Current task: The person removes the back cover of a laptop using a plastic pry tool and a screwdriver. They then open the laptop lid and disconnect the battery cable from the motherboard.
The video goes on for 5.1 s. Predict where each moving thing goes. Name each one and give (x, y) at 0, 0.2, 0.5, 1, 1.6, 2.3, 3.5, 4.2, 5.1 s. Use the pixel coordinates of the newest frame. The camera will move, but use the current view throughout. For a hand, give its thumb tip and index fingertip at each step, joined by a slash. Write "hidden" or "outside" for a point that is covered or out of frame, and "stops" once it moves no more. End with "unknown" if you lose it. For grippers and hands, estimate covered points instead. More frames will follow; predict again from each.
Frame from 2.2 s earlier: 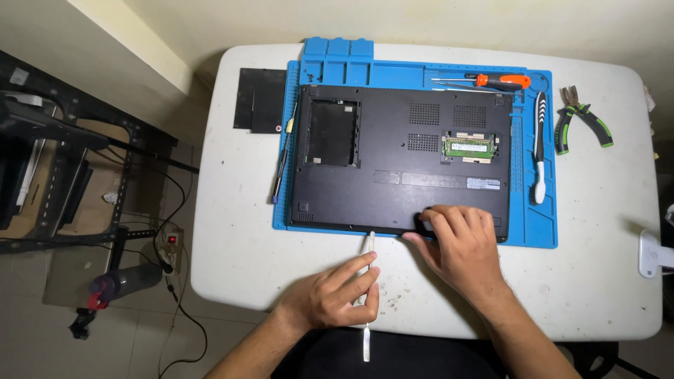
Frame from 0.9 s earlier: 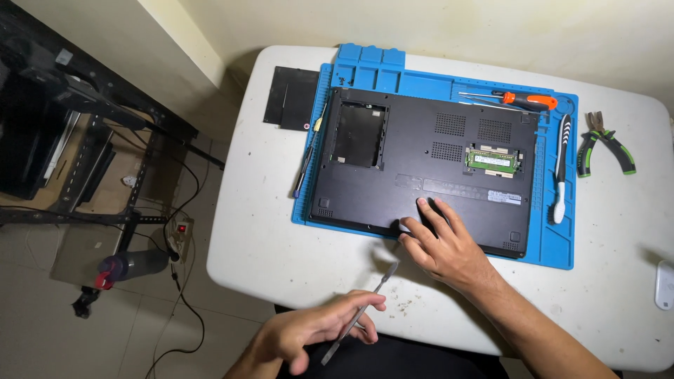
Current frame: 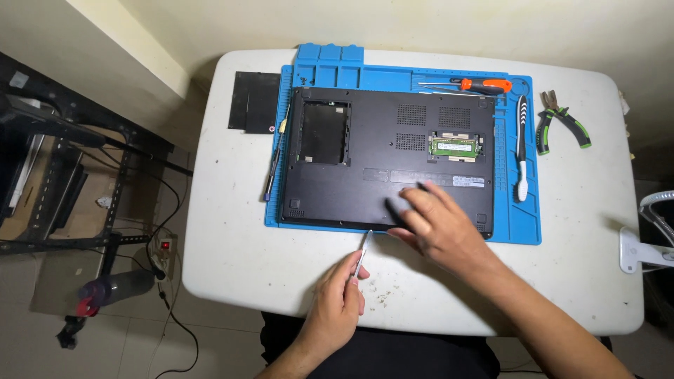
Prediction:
flat metal pry tool: (356, 274) (365, 274) (366, 283) (268, 200) (267, 193) (270, 181) (387, 280) (414, 263) (439, 297)
left hand: (353, 281)/(365, 254) (360, 282)/(372, 258) (370, 279)/(379, 259) (299, 208)/(276, 191) (284, 192)/(277, 179) (265, 205)/(268, 175) (398, 270)/(404, 273) (415, 250)/(434, 257) (441, 272)/(439, 288)
right hand: (391, 231)/(402, 205) (439, 232)/(483, 173) (444, 242)/(504, 191) (444, 243)/(502, 184) (458, 237)/(522, 216) (438, 234)/(448, 229) (435, 235)/(441, 241) stops

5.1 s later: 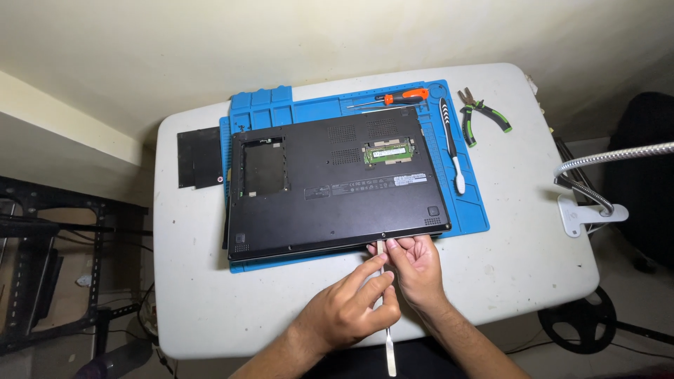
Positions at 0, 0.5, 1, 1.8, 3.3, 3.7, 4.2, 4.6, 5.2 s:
flat metal pry tool: (385, 307) (362, 301) (360, 298) (370, 287) (394, 279) (439, 287) (442, 235) (424, 297) (423, 298)
left hand: (384, 284)/(385, 299) (365, 286)/(366, 299) (367, 281)/(352, 303) (385, 269)/(373, 285) (415, 266)/(408, 272) (427, 249)/(429, 278) (416, 245)/(436, 242) (427, 269)/(425, 294) (430, 260)/(425, 283)
right hand: (389, 244)/(398, 248) (390, 245)/(401, 247) (392, 244)/(396, 251) (395, 243)/(396, 246) (397, 241)/(401, 233) (396, 238)/(403, 227) (397, 241)/(410, 230) (406, 242)/(411, 237) (405, 246)/(405, 243)

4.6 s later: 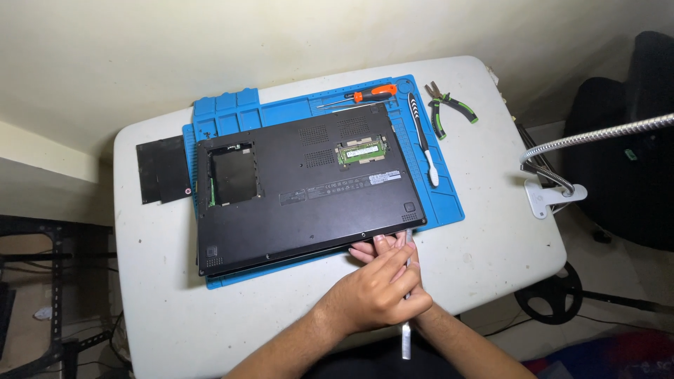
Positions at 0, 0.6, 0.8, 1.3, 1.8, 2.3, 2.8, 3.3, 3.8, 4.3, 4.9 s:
flat metal pry tool: (406, 295) (406, 295) (409, 303) (406, 297) (404, 297) (305, 267) (288, 257) (237, 148) (224, 52) hidden hidden
black laptop back cover: (305, 184) (306, 184) (305, 184) (307, 184) (308, 184) (305, 187) (297, 182) (285, 137) (287, 72) (290, 79) (304, 134)
left hand: (408, 266)/(408, 291) (410, 256)/(407, 281) (419, 271)/(407, 294) (409, 257)/(406, 281) (417, 274)/(409, 290) (335, 252)/(329, 230) (310, 228)/(319, 213) (293, 131)/(300, 125) (286, 34)/(274, 7) (168, 121)/(151, 105) (188, 159)/(179, 145)
right hand: (385, 239)/(390, 233) (385, 242)/(384, 239) (380, 239)/(386, 243) (365, 237)/(375, 238) (364, 239)/(390, 243) (371, 239)/(372, 234) (383, 243)/(382, 250) (417, 205)/(423, 183) (394, 76)/(391, 72) (398, 77)/(394, 69) (391, 100)/(396, 102)

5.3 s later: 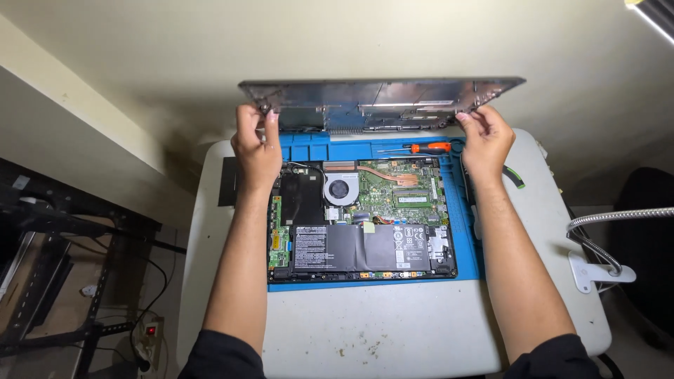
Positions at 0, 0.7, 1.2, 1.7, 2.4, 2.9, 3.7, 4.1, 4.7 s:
black laptop back cover: (374, 105) (376, 85) (399, 82) (381, 85) (358, 91) (354, 93) (353, 80) (353, 77) (365, 89)
orange and black screwdriver: (422, 148) (422, 148) (422, 148) (422, 148) (448, 140) (455, 180) (449, 194) stops
thin metal spudgers: (405, 155) (405, 155) (405, 155) (405, 155) (405, 155) (405, 155) (412, 153) (411, 150) (462, 155)
left hand: (271, 112)/(268, 112) (291, 107)/(273, 93) (316, 102)/(302, 94) (298, 102)/(287, 93) (273, 111)/(262, 104) (273, 108)/(263, 101) (267, 102)/(258, 95) (265, 103)/(257, 96) (281, 104)/(271, 97)
right hand: (464, 113)/(465, 108) (454, 100)/(463, 93) (481, 96)/(491, 86) (467, 100)/(475, 92) (443, 149)/(446, 136) (464, 190)/(470, 192) (439, 157)/(433, 146) (437, 154)/(437, 147) (477, 169)/(478, 173)

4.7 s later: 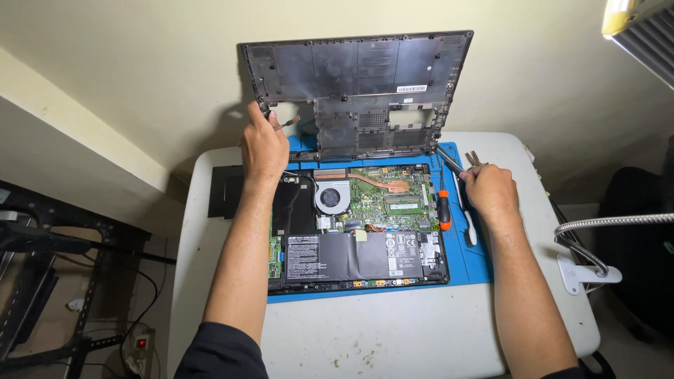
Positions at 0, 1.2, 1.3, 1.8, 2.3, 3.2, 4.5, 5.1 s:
flat metal pry tool: (284, 125) (254, 182) (244, 222) (253, 281) (261, 277) (265, 265) (459, 190) (461, 157)
thin metal spudgers: (451, 162) (438, 171) stops
left hand: (270, 113)/(260, 106) (251, 171)/(253, 181) (245, 207)/(248, 214) (279, 260)/(256, 247) (281, 267)/(260, 256) (284, 272)/(261, 257) (335, 279)/(329, 274) (256, 257)/(250, 253)
right hand: (466, 173)/(467, 177) (426, 190)/(439, 171) (430, 205)/(442, 186) (386, 297)/(395, 227) (389, 300)/(396, 231) (389, 297)/(399, 232) (456, 196)/(440, 221) (462, 154)/(461, 152)

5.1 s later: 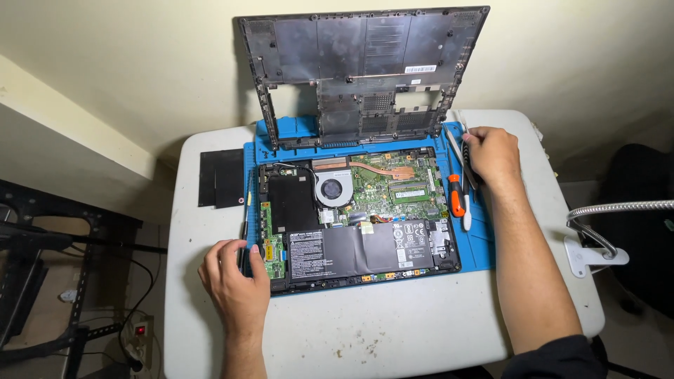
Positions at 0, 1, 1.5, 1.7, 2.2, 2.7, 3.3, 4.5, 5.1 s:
flat metal pry tool: (467, 137) (460, 149) stops
blue-capped precision screwdriver: (246, 232) (234, 230) (255, 239) (259, 199) (248, 213) (251, 212) (260, 213) (228, 226) (229, 226)
left hand: (251, 249)/(245, 245) (229, 250)/(227, 240) (245, 227)/(240, 217) (243, 191)/(249, 184) (216, 209)/(221, 200) (222, 209)/(228, 201) (226, 209)/(232, 202) (207, 220)/(214, 212) (208, 225)/(211, 217)
right hand: (468, 134)/(465, 132) (409, 186)/(408, 185) (382, 224)/(384, 215) (382, 220)/(382, 214) (383, 221)/(381, 218) (385, 224)/(384, 215) (386, 226)/(388, 216) (398, 251)/(392, 220) (405, 276)/(414, 233)

